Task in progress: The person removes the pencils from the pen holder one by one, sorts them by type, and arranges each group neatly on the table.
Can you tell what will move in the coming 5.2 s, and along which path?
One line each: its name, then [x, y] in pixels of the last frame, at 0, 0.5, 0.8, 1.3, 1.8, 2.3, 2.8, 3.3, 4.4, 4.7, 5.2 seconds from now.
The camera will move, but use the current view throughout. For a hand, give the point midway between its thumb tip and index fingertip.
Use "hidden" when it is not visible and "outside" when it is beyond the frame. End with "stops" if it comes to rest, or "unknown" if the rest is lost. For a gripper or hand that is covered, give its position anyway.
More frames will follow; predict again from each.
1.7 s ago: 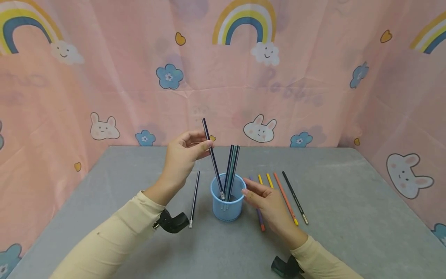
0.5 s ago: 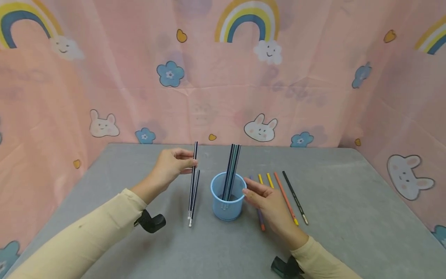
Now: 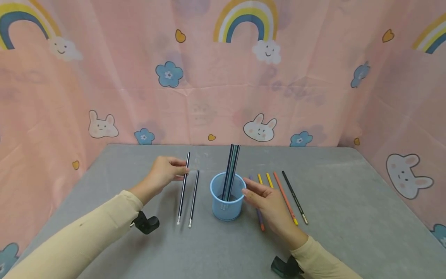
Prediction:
dark striped pencil with eraser: [184, 188] [185, 191] [185, 193] stops
left hand: [195, 167] [196, 170] [196, 173] [196, 177] [194, 178] [195, 179] [195, 180] [195, 180] [212, 165] [219, 161] [233, 160]

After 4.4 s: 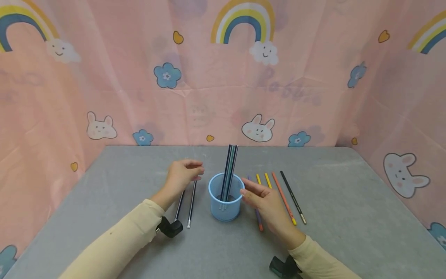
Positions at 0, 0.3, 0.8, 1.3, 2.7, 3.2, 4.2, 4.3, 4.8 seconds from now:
dark striped pencil with eraser: [226, 173] [226, 173] [226, 173] [226, 173] [216, 158] [192, 151] [176, 182] [175, 184] [172, 195]
left hand: [210, 165] [217, 162] [231, 160] [236, 159] [223, 139] [199, 132] [189, 161] [189, 163] [186, 174]

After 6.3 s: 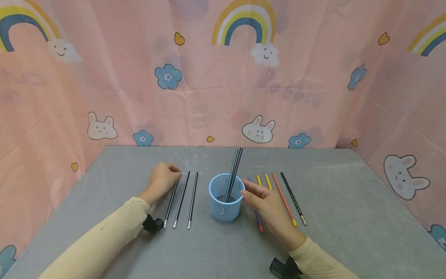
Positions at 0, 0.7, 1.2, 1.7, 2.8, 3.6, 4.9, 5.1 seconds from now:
green pencil with eraser: [232, 174] [232, 174] [232, 174] [231, 174] [223, 162] [189, 159] [166, 187] [165, 189]
left hand: [188, 172] [224, 162] [236, 161] [240, 160] [232, 144] [197, 139] [180, 165] [179, 167]

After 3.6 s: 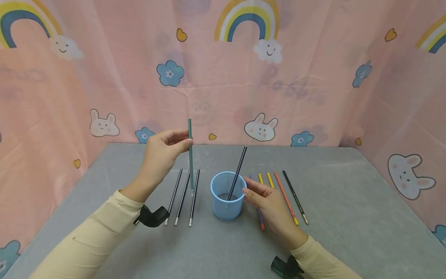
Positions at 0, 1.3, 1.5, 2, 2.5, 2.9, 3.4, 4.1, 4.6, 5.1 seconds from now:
green pencil with eraser: [191, 157] [167, 186] [166, 187] [165, 190] [164, 193] [165, 194] [167, 187] stops
left hand: [199, 137] [182, 163] [181, 165] [180, 170] [178, 174] [179, 177] [176, 173] [225, 160] [240, 163] [247, 164]

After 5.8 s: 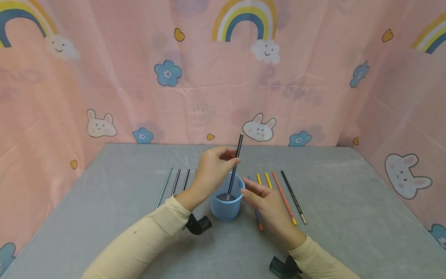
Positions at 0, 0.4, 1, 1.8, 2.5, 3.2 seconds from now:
dark striped pencil with eraser: [235, 167] [227, 154] [207, 149] [184, 168] [164, 184] [153, 192]
left hand: [246, 156] [236, 142] [216, 137] [195, 153] [178, 167] [166, 179]

